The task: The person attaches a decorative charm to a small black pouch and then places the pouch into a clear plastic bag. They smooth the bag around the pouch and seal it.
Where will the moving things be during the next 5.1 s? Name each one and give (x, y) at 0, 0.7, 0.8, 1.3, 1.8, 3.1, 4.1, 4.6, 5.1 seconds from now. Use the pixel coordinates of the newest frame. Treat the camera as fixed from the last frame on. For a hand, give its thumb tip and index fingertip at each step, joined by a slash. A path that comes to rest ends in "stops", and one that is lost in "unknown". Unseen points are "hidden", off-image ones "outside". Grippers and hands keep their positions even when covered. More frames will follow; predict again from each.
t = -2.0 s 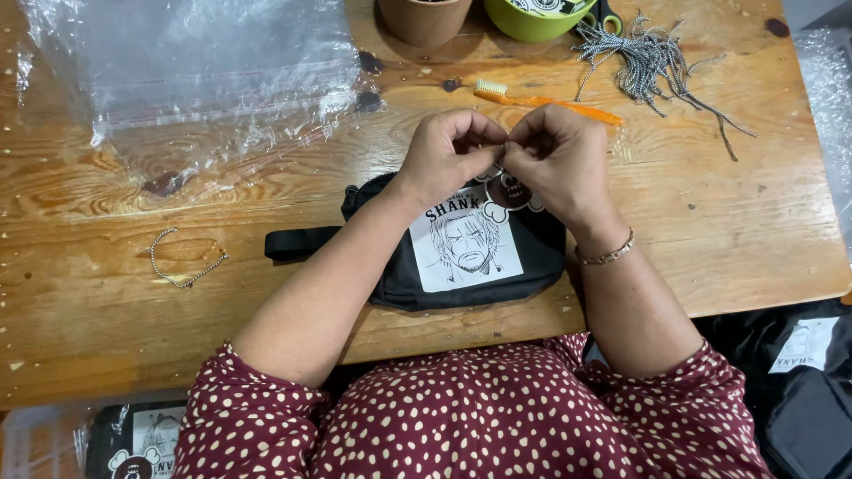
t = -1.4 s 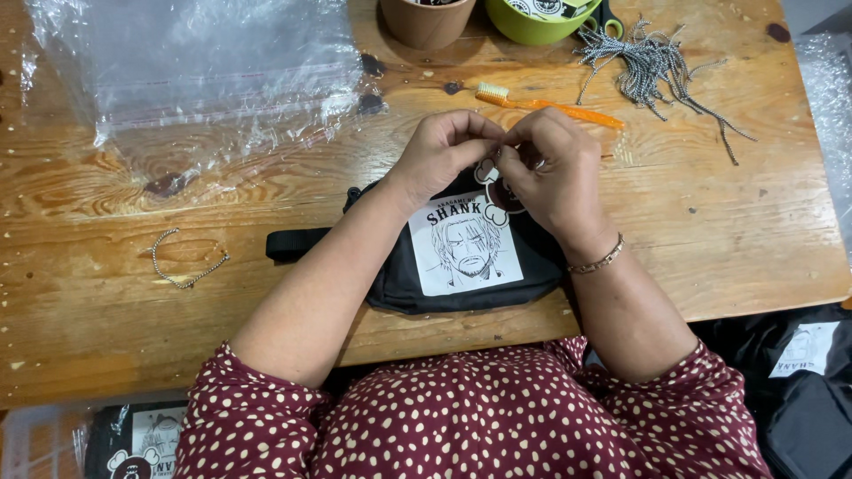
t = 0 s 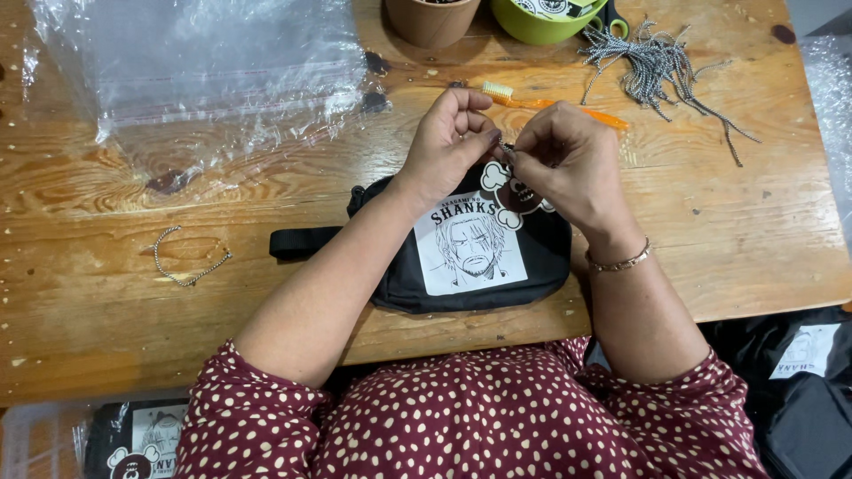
left hand: (498, 133)/(491, 107) (498, 136)/(490, 107) (499, 135)/(491, 104) (502, 139)/(501, 110) (509, 147)/(505, 111) (517, 154)/(515, 122) (520, 162)/(517, 149) (513, 154)/(513, 144) (512, 150)/(512, 136)
right hand: (515, 154)/(525, 156) (507, 152)/(519, 137) (500, 159)/(522, 138) (506, 156)/(508, 146) (515, 149)/(510, 147) (529, 148)/(521, 136) (521, 139)/(516, 131) (510, 143)/(508, 133) (518, 138)/(516, 141)

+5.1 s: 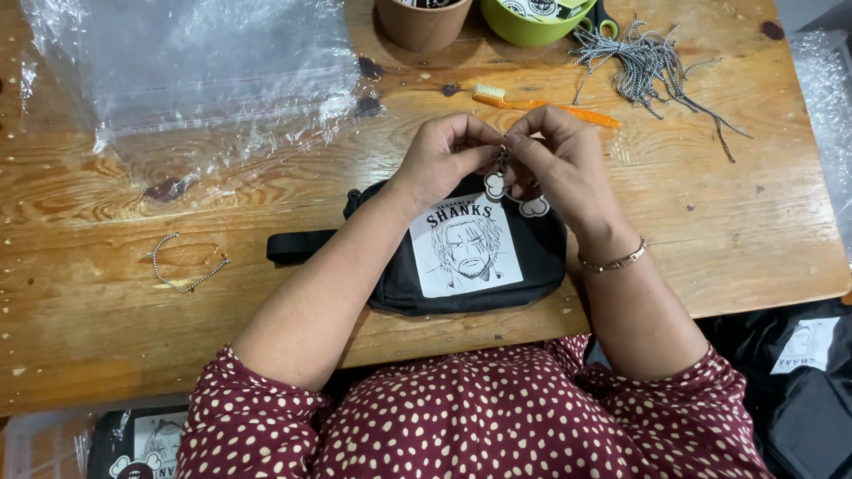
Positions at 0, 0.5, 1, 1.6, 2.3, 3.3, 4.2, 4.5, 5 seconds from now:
skull and crossbones charm with chain: (520, 188) (523, 185) (515, 186) (516, 184) (517, 181) (514, 181) (514, 179) (514, 176) (520, 170)
left hand: (504, 151)/(504, 136) (491, 147)/(496, 139) (491, 141)/(489, 124) (496, 139)/(489, 127) (496, 139)/(500, 135) (497, 148)/(496, 142) (499, 143)/(501, 131) (499, 141)/(505, 131) (506, 147)/(511, 135)

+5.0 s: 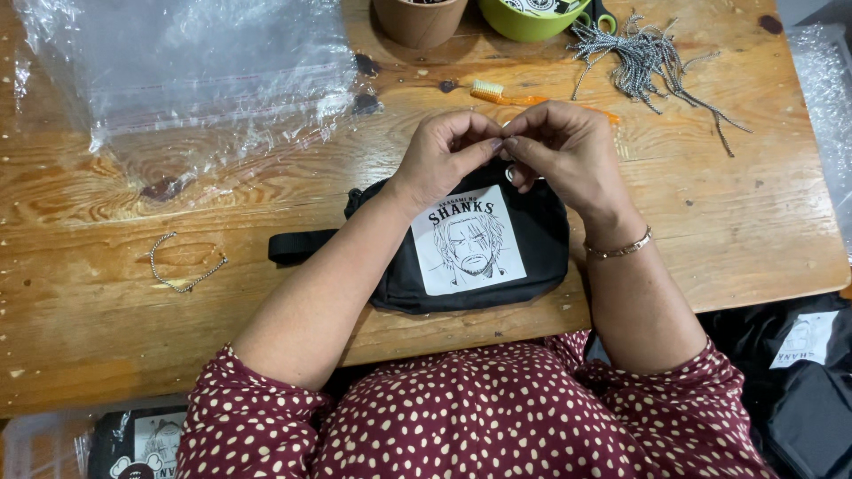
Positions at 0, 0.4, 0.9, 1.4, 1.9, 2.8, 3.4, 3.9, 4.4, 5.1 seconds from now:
skull and crossbones charm with chain: (518, 166) (519, 167) (520, 166) (524, 163) (524, 160) (514, 159) (513, 159) (512, 159) (523, 156) (521, 138)
left hand: (504, 143)/(510, 131) (498, 146)/(502, 142) (498, 147)/(503, 149) (495, 141)/(495, 151) (506, 163)/(504, 146) (505, 161)/(503, 157) (497, 136)/(501, 146) (496, 139)/(497, 144) (493, 143)/(494, 149) (502, 150)/(501, 151)
right hand: (509, 145)/(506, 135) (504, 150)/(505, 140) (504, 157)/(501, 148) (507, 150)/(507, 141) (517, 155)/(515, 146) (518, 154)/(513, 151) (493, 140)/(490, 141) (510, 149)/(500, 146) (529, 169)/(524, 162) (516, 167)/(521, 147)

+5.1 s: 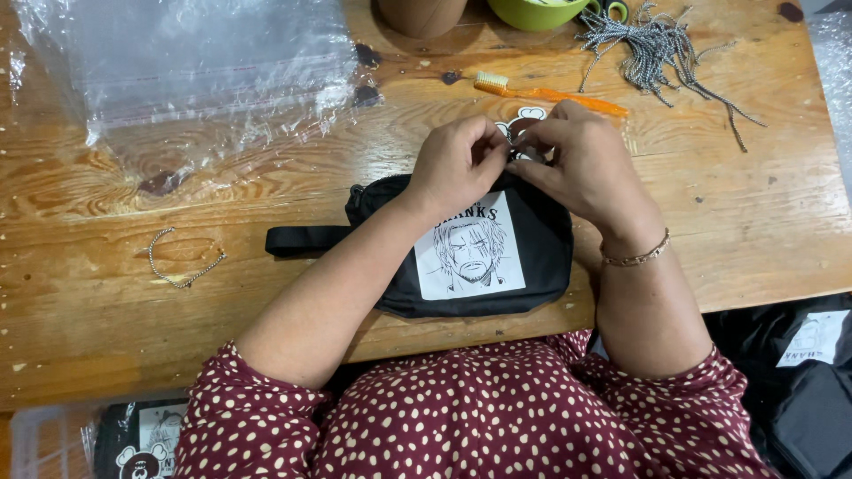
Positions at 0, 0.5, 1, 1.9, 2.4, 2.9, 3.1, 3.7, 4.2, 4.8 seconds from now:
black pouch with Shanks print: (465, 247) (465, 247) (464, 246) (461, 237) (460, 235) (457, 232) (457, 231) (457, 231) (458, 230) (458, 223)
skull and crossbones charm with chain: (526, 133) (530, 134) (525, 129) (528, 157) (531, 176) (534, 185) (518, 185) stops
left hand: (506, 145)/(505, 146) (522, 182)/(500, 160) (513, 188)/(497, 154) (501, 174)/(496, 136) (490, 173)/(496, 128) (483, 163)/(488, 128) (481, 156)/(489, 126) (489, 161)/(488, 154) (479, 172)/(482, 146) (447, 161)/(448, 152)
right hand: (520, 163)/(525, 143) (526, 164)/(533, 134) (530, 158)/(535, 134) (509, 195)/(520, 193) (545, 158)/(550, 132) (552, 155)/(556, 158) (556, 149)/(559, 166) (530, 167)/(551, 137) (525, 165)/(531, 144) (523, 177)/(548, 143)

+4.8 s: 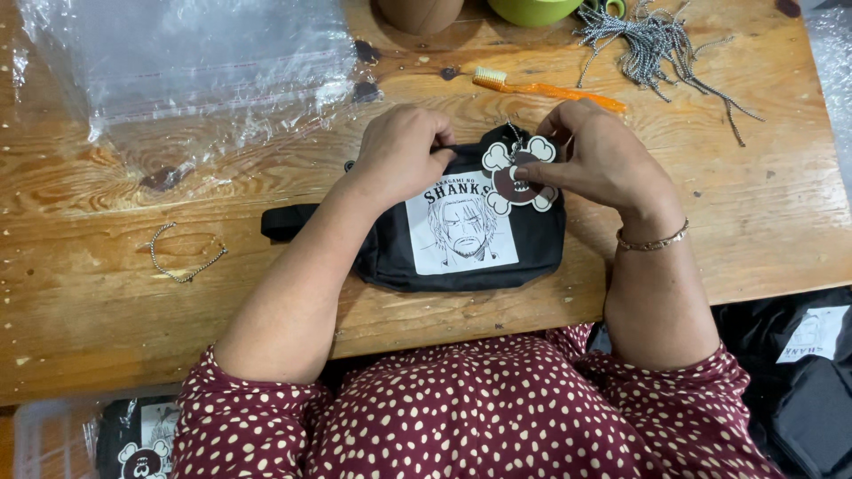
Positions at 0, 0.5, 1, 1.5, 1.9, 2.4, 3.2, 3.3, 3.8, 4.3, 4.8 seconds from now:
black pouch with Shanks print: (458, 218) (462, 206) (462, 206) (464, 208) (465, 209) (473, 200) stops
skull and crossbones charm with chain: (519, 177) (523, 164) (528, 164) (513, 156) hidden hidden (561, 154) stops
left hand: (447, 157)/(447, 148) (494, 161)/(464, 131) (483, 159)/(457, 135) (452, 155)/(464, 136) (461, 150)/(455, 138) (426, 120)/(434, 118) (472, 156)/(463, 109) (480, 159)/(463, 109) (480, 159)/(463, 107) (483, 166)/(468, 113) (478, 159)/(472, 118)
right hand: (522, 172)/(546, 139) (530, 143)/(550, 98) (529, 142)/(547, 108) (488, 160)/(488, 119) (492, 149)/(500, 142) (492, 144)/(517, 126) (476, 152)/(481, 104) (478, 154)/(479, 106) (479, 153)/(481, 105) (481, 152)/(483, 135) (482, 161)/(492, 157)

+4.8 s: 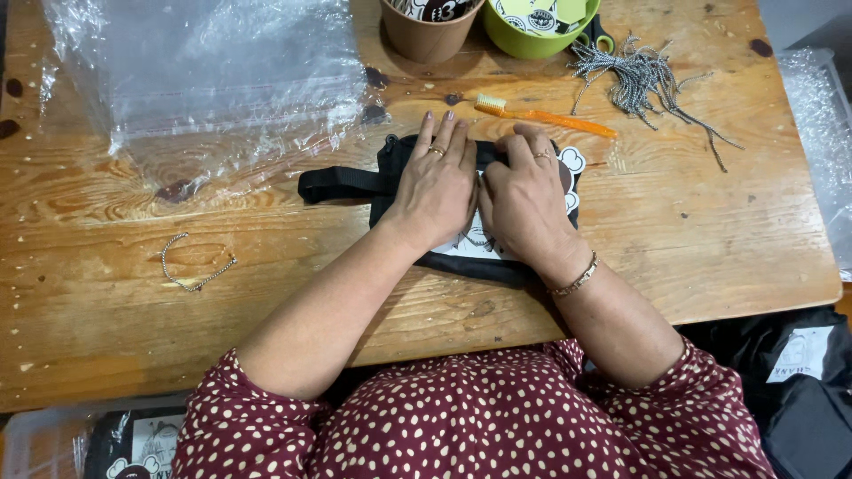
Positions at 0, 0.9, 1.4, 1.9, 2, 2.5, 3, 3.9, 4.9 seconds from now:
small white sticker with round black logo: hidden hidden hidden hidden hidden hidden outside (539, 90) (477, 177)
left hand: (479, 178)/(473, 139) (509, 102)/(508, 105) (512, 10)/(523, 15) (516, 15)/(525, 10) (512, 12)/(525, 7) (520, 15)/outside (525, 11)/outside (535, 90)/(544, 75) (459, 184)/(464, 176)
right hand: (483, 179)/(493, 177) (568, 55)/(566, 62) (560, 13)/(558, 14) (550, 5)/(553, 14) (556, 8)/(556, 12) outside/(549, 2) outside (578, 72)/(571, 59) (484, 179)/(480, 168)

